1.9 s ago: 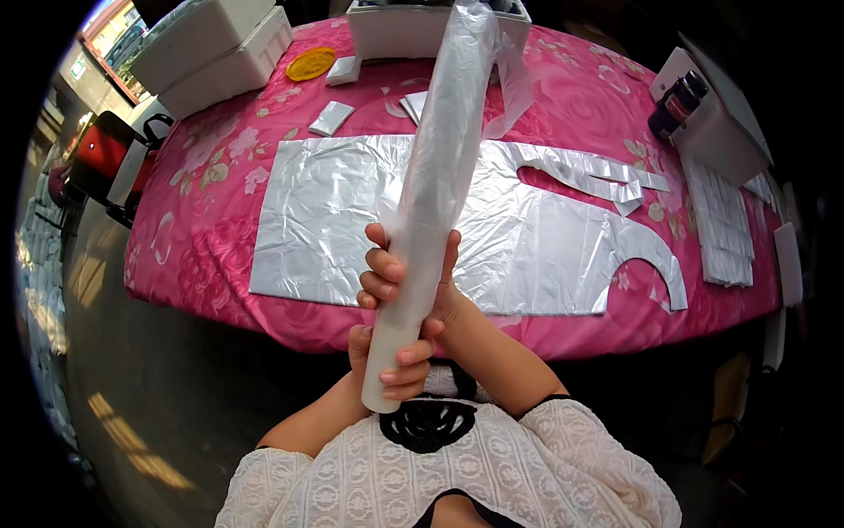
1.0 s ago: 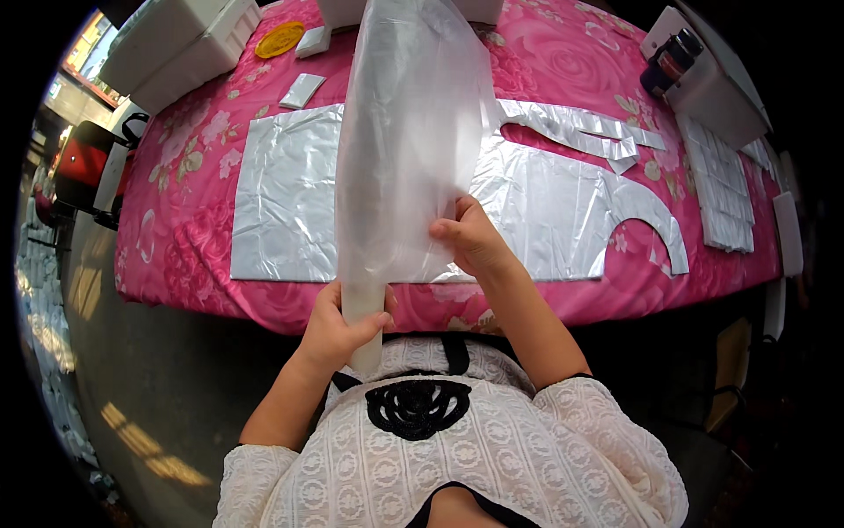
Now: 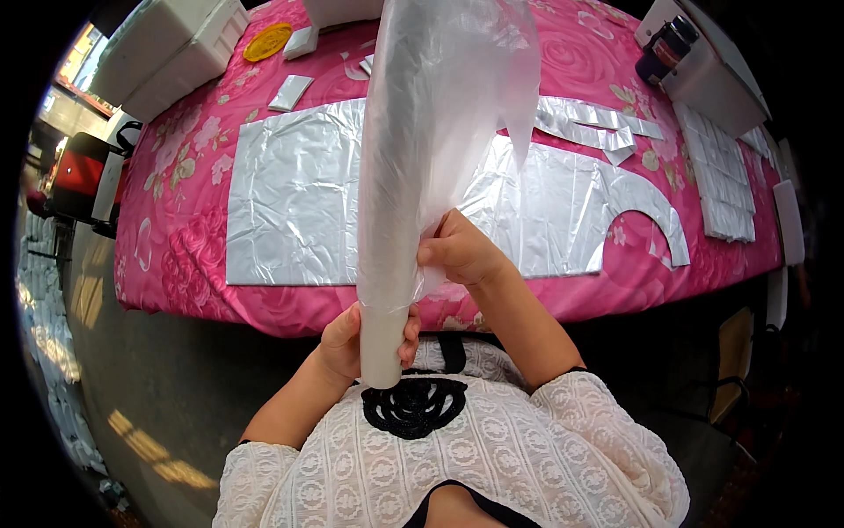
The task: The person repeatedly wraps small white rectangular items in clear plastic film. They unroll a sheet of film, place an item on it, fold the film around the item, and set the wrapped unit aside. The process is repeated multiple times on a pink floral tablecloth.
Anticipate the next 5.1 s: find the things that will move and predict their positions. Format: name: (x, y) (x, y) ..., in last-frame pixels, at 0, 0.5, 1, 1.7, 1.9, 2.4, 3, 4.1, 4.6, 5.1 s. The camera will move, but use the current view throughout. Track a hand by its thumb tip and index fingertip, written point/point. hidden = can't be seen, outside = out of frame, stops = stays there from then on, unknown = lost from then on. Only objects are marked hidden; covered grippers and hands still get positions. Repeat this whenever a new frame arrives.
white plastic tube: (389, 178) (371, 180) (373, 184) (350, 188) (354, 194) (367, 226) (380, 231) stops
crumpled clear plastic film: (442, 125) (410, 134) (415, 138) (383, 150) (383, 150) (382, 187) (373, 208) (340, 220) stops
left hand: (346, 309)/(415, 304) (361, 320)/(402, 286) (362, 318)/(403, 287) (318, 288)/(379, 268) (320, 279)/(380, 265) (339, 277)/(382, 276) (348, 300)/(322, 272) (315, 280)/(269, 240) (306, 176)/(303, 163) (270, 203)/(267, 193)
right hand: (417, 255)/(385, 232) (420, 250)/(394, 220) (419, 250)/(397, 239) (420, 258)/(398, 233) (418, 228)/(406, 230) (398, 241)/(395, 247) (349, 296)/(347, 294) (364, 311)/(361, 306) (374, 310)/(373, 306) (419, 226)/(418, 207)

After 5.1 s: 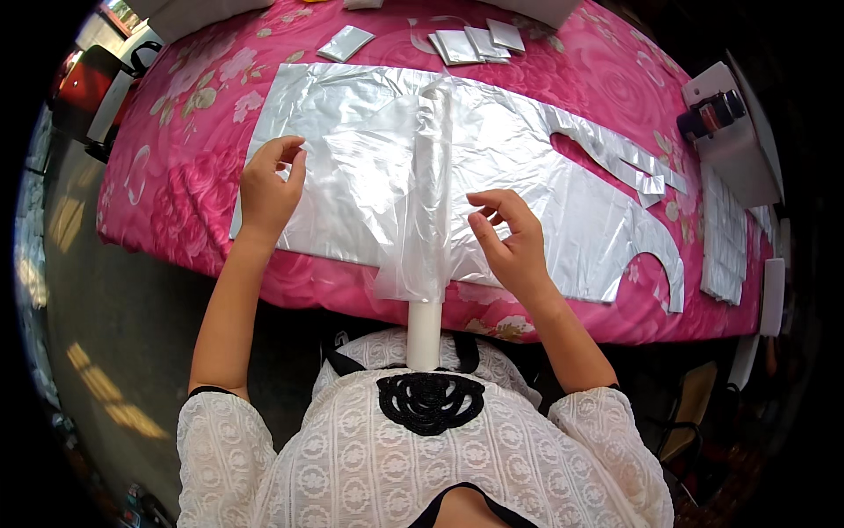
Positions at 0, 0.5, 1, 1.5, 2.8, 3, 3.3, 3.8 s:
white plastic tube: (429, 215) (429, 215) (429, 215) (429, 215) (492, 224) (506, 209) (580, 200) (673, 237)
crumpled clear plastic film: (382, 191) (391, 189) (438, 161) (392, 157) (364, 183) (349, 167) (344, 163) (323, 160)
clear plastic film sheet: hidden hidden hidden hidden (496, 198) (500, 183) (514, 184) (547, 193)
left hand: (303, 155)/(301, 144) (351, 224)/(356, 200) (376, 218)/(342, 157) (444, 235)/(422, 186) (245, 159)/(260, 153) (233, 170)/(245, 168) (221, 177)/(232, 173) (203, 168)/(210, 169)
right hand: (469, 221)/(472, 200) (462, 113)/(461, 104) (544, 72)/(536, 62) (435, 233)/(424, 200) (456, 322)/(510, 257) (497, 296)/(542, 243) (571, 270)/(610, 238) (654, 283)/(681, 270)

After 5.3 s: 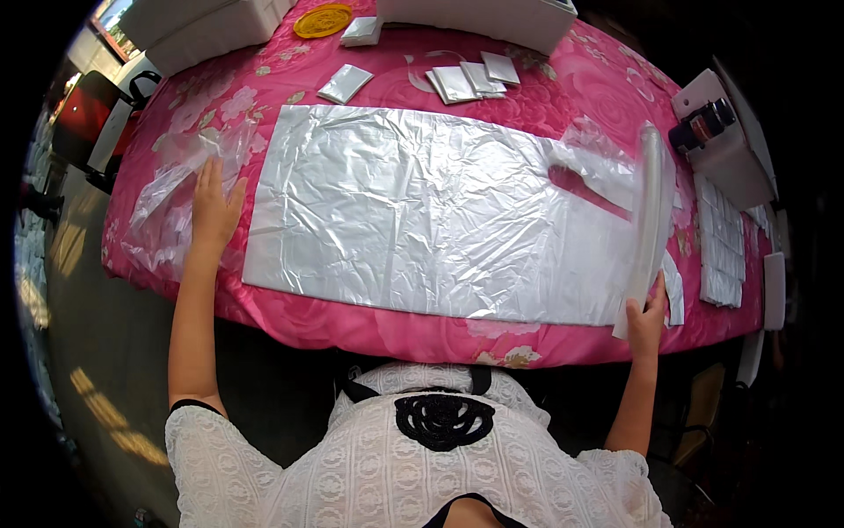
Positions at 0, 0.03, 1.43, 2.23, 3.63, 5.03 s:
white plastic tube: (649, 230) (646, 225) (732, 195) (529, 245) (540, 257) (458, 255)
clear plastic film sheet: (600, 211) (601, 209) (586, 140) (412, 217) (437, 217) (376, 221)
left hand: (240, 181)/(218, 156) (252, 184)/(230, 155) (371, 180)/(367, 175) (243, 258)/(239, 255) (523, 276)/(529, 235) (320, 303)/(320, 273)
right hand: (631, 302)/(658, 271) (632, 302)/(659, 268) (722, 335)/(731, 248) (520, 335)/(563, 286) (531, 343)/(564, 305) (458, 294)/(441, 260)

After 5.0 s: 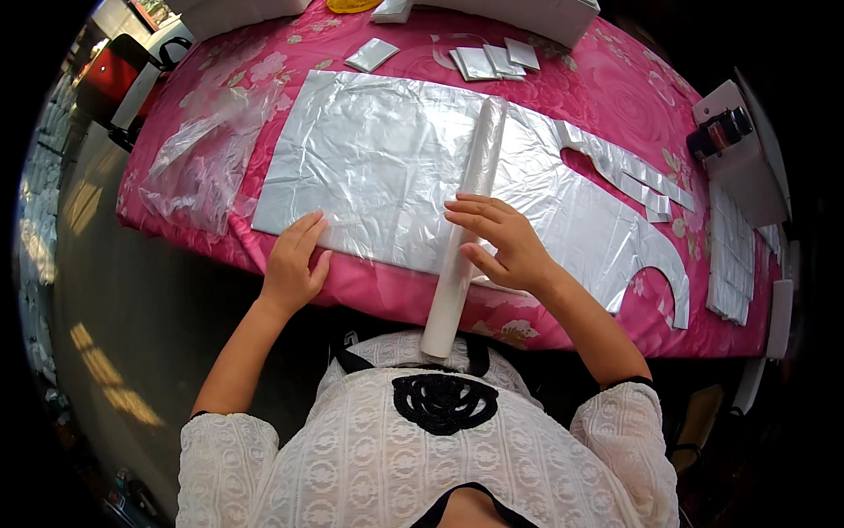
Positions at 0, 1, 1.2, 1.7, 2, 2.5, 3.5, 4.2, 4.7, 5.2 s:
white plastic tube: (466, 222) (426, 207) (426, 210) (427, 211) (428, 208) (425, 210) (368, 178) (500, 194) (463, 249) (441, 278)
clear plastic film sheet: (389, 178) (374, 173) (377, 173) (381, 175) (390, 177) (402, 192) (375, 153) (525, 153) (480, 234) (467, 254)
left hand: (325, 255)/(329, 225) (334, 235)/(332, 211) (328, 238)/(331, 224) (320, 235)/(329, 227) (367, 165)/(385, 138) (364, 243)/(367, 194) (345, 306)/(355, 281) (442, 336)/(447, 319) (414, 309)/(411, 322) (397, 331)/(396, 342)
right hand: (461, 256)/(447, 220) (409, 274)/(393, 237) (399, 271)/(386, 238) (398, 270)/(389, 240) (395, 268)/(387, 239) (442, 282)/(432, 230) (346, 188)/(384, 142) (456, 226)/(456, 198) (505, 183)/(506, 177) (522, 200)/(522, 207)

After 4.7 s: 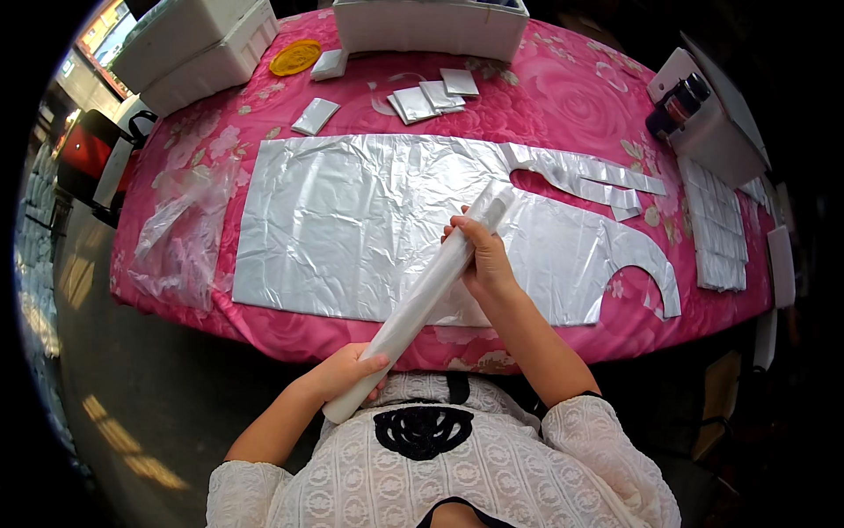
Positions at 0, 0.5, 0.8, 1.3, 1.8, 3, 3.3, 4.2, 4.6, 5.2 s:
white plastic tube: (427, 293) (413, 322) (416, 317) (377, 352) (447, 264) (489, 218) (449, 249) (454, 195) stops
clear plastic film sheet: (442, 275) (436, 294) (450, 277) (518, 239) (460, 250) (438, 273) (456, 282) (447, 303) (458, 272) (455, 256)
left hand: (389, 356)/(392, 368) (378, 379)/(383, 387) (375, 387)/(377, 387) (298, 395)/(306, 368) (429, 306)/(435, 269) (423, 370)/(448, 315) (435, 370)/(461, 325) (429, 338)/(449, 316) (439, 289)/(442, 270) (453, 302)/(451, 257)
right hand: (457, 221)/(461, 213) (480, 232)/(483, 238) (507, 211)/(507, 217) (587, 188)/(584, 195) (500, 184)/(501, 191) (542, 276)/(544, 237) (485, 264)/(469, 230) (472, 318)/(454, 296) (470, 280)/(471, 278) (469, 271)/(477, 244)

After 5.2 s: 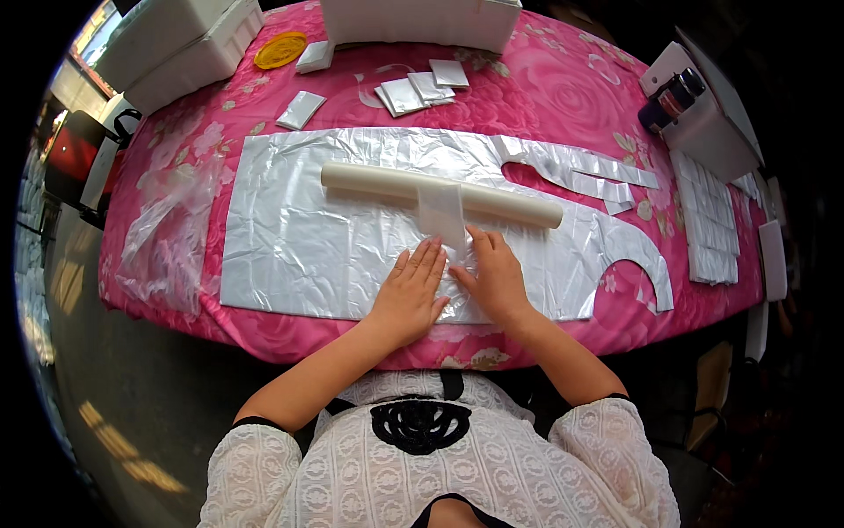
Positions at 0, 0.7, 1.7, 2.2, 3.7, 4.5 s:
clear plastic film sheet: (444, 251) (447, 249) (449, 282) (447, 255) hidden (370, 271)
left hand: (444, 298)/(441, 252) (428, 279)/(442, 257) (419, 302)/(438, 277) (432, 265)/(415, 227) (358, 369)/(366, 367) (358, 335)/(357, 329)
right hand: (459, 266)/(468, 239) (468, 265)/(452, 245) (469, 296)/(460, 285) (459, 252)/(470, 269) (346, 368)/(332, 335) (395, 279)/(379, 268)

